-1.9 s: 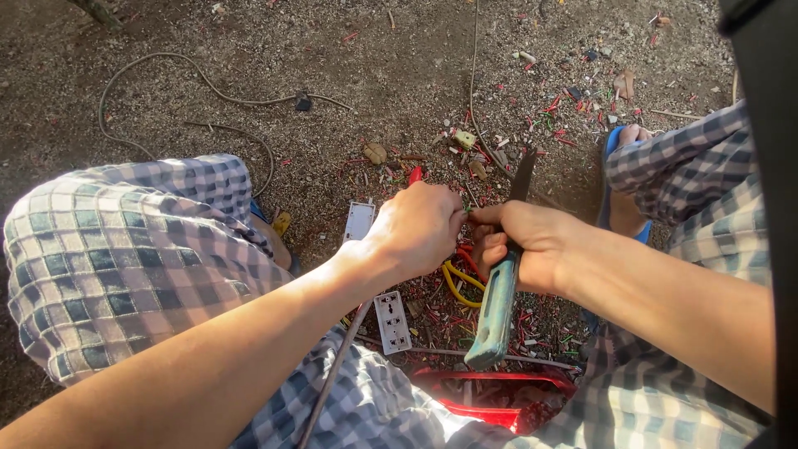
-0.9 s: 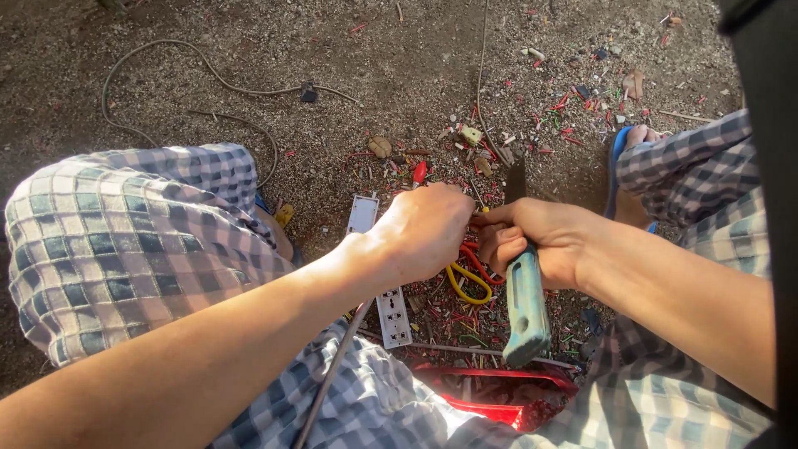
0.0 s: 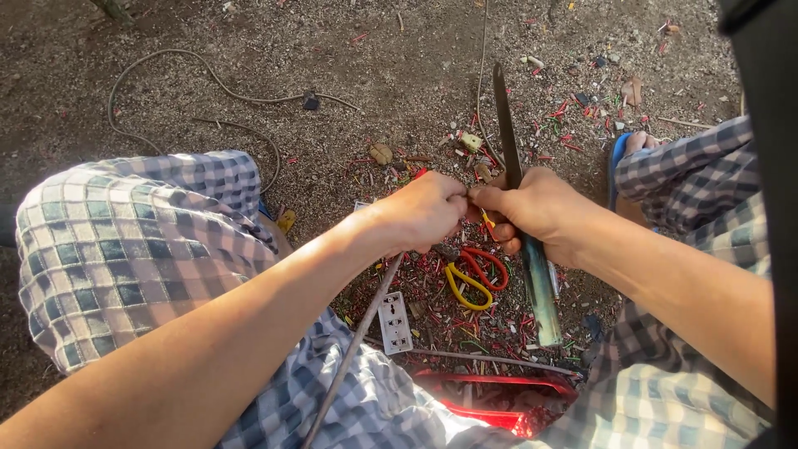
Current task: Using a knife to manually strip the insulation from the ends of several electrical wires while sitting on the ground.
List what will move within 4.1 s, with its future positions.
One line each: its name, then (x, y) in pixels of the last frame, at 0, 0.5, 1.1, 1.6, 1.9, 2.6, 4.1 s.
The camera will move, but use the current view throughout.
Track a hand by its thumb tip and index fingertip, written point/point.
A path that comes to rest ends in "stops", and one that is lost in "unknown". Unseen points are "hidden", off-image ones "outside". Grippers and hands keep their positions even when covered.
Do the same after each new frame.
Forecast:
knife with blue-green handle: (524, 215) (517, 221) (505, 227) (503, 219) (499, 239) (504, 222) (506, 194)
grey electrical cable: (384, 287) (387, 299) (391, 318) (389, 309) (378, 346) (391, 325) (358, 292)
left hand: (456, 199)/(467, 207) (453, 217)/(466, 239) (458, 238)/(451, 241) (451, 212)/(449, 230) (449, 251)/(446, 242) (455, 256)/(446, 260) (423, 149)/(427, 150)
right hand: (477, 197)/(483, 205) (480, 213)/(482, 214) (482, 214)/(474, 226) (478, 210)/(474, 220) (469, 226)/(463, 239) (470, 219)/(475, 228) (470, 150)/(443, 121)

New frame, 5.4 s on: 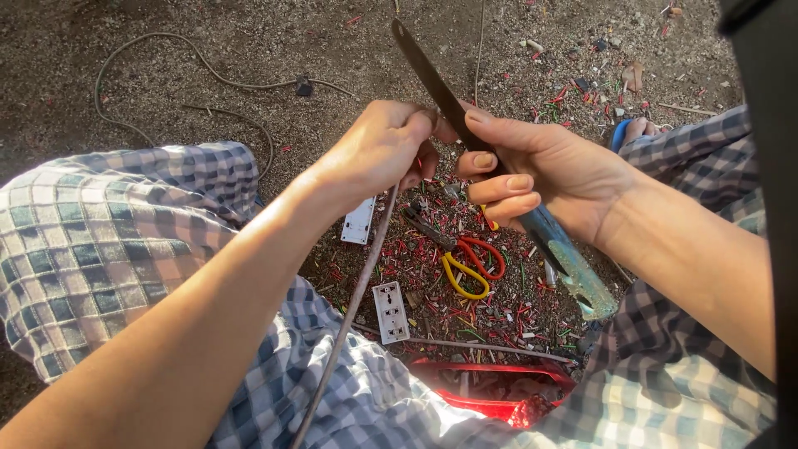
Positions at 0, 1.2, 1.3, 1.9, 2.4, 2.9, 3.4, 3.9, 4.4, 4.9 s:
knife with blue-green handle: (504, 173) (497, 181) (497, 181) (500, 184) (501, 186) (493, 181) (499, 188) (499, 202) (494, 190) (488, 233)
grey electrical cable: (373, 257) (356, 259) (345, 260) (348, 275) (350, 280) (348, 260) (335, 262) (350, 277) (343, 275) (353, 300)
left hand: (424, 118)/(448, 147) (419, 127)/(440, 145) (420, 125)/(437, 143) (435, 133)/(441, 142) (435, 141)/(442, 146) (432, 121)/(445, 147) (437, 119)/(430, 157) (434, 138)/(447, 169) (425, 125)/(420, 143) (427, 177)/(431, 192)
right hand: (474, 123)/(447, 110) (472, 136)/(450, 109) (471, 136)/(454, 113) (468, 131)/(462, 115) (468, 128)/(463, 122) (465, 133)/(455, 117) (469, 137)/(461, 132) (462, 141)/(457, 145) (469, 147)/(459, 140) (453, 188)/(444, 185)

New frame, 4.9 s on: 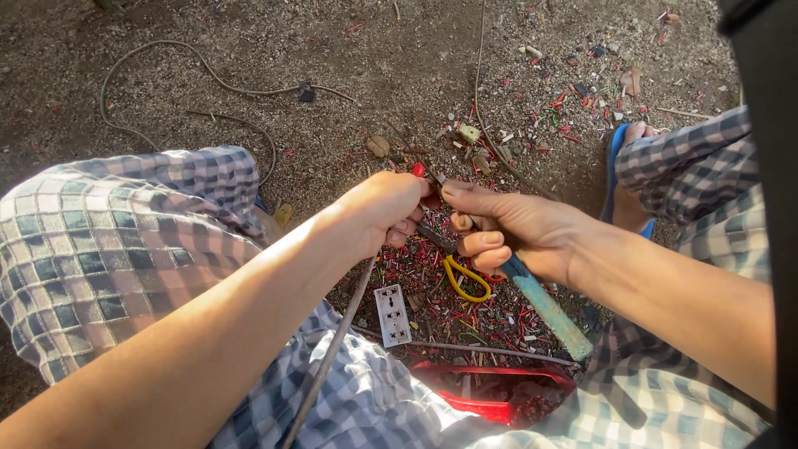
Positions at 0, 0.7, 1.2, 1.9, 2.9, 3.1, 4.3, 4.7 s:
knife with blue-green handle: (486, 239) (499, 256) (492, 249) (491, 250) (490, 251) (486, 246) (497, 227) hidden
grey electrical cable: (353, 306) (347, 316) (348, 316) (352, 320) (353, 324) (345, 323) (338, 322) (338, 316)
left hand: (426, 183)/(430, 198) (430, 189)/(418, 203) (427, 195)/(418, 204) (429, 200)/(416, 210) (433, 201)/(416, 214) (434, 196)/(423, 210) (423, 204)/(430, 214) (418, 202)/(431, 215)
right hand: (451, 195)/(442, 191) (460, 196)/(464, 218) (451, 192)/(441, 191) (448, 193)/(444, 198) (444, 200)/(447, 205) (442, 196)/(445, 202) (449, 164)/(454, 183) (569, 17)/(544, 29)

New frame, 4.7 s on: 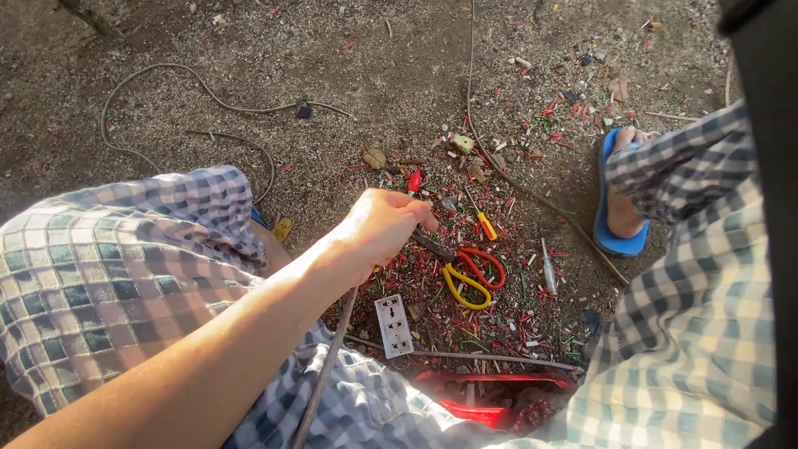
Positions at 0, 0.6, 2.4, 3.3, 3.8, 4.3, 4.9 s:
grey electrical cable: (342, 327) (340, 316) (347, 321) (354, 332) stops
right hand: (556, 30)/(534, 42) outside outside (456, 208)/(440, 201) (455, 214)/(439, 205) (446, 201)/(442, 269) (458, 205)/(456, 263)

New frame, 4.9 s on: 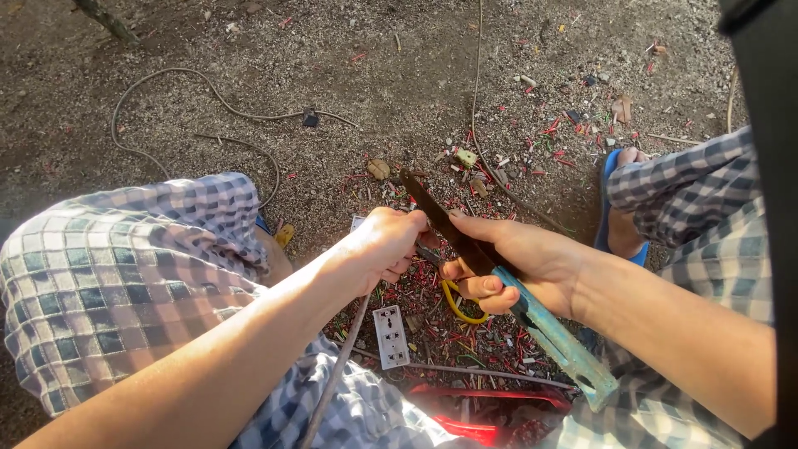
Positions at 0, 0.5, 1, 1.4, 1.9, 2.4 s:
knife with blue-green handle: (504, 281) (488, 259) stops
grey electrical cable: (352, 338) (352, 322) (353, 313) (347, 312) (348, 311) (351, 323)
left hand: (421, 222)/(426, 241) (415, 193)/(434, 213) (404, 186)/(428, 203) (405, 188)/(421, 211) (414, 203)/(428, 205) (417, 199)/(426, 219)
right hand: (455, 214)/(452, 271) (447, 204)/(436, 187) (444, 200)/(430, 172) (448, 201)/(429, 172) (452, 196)/(429, 175) (447, 200)/(433, 188)

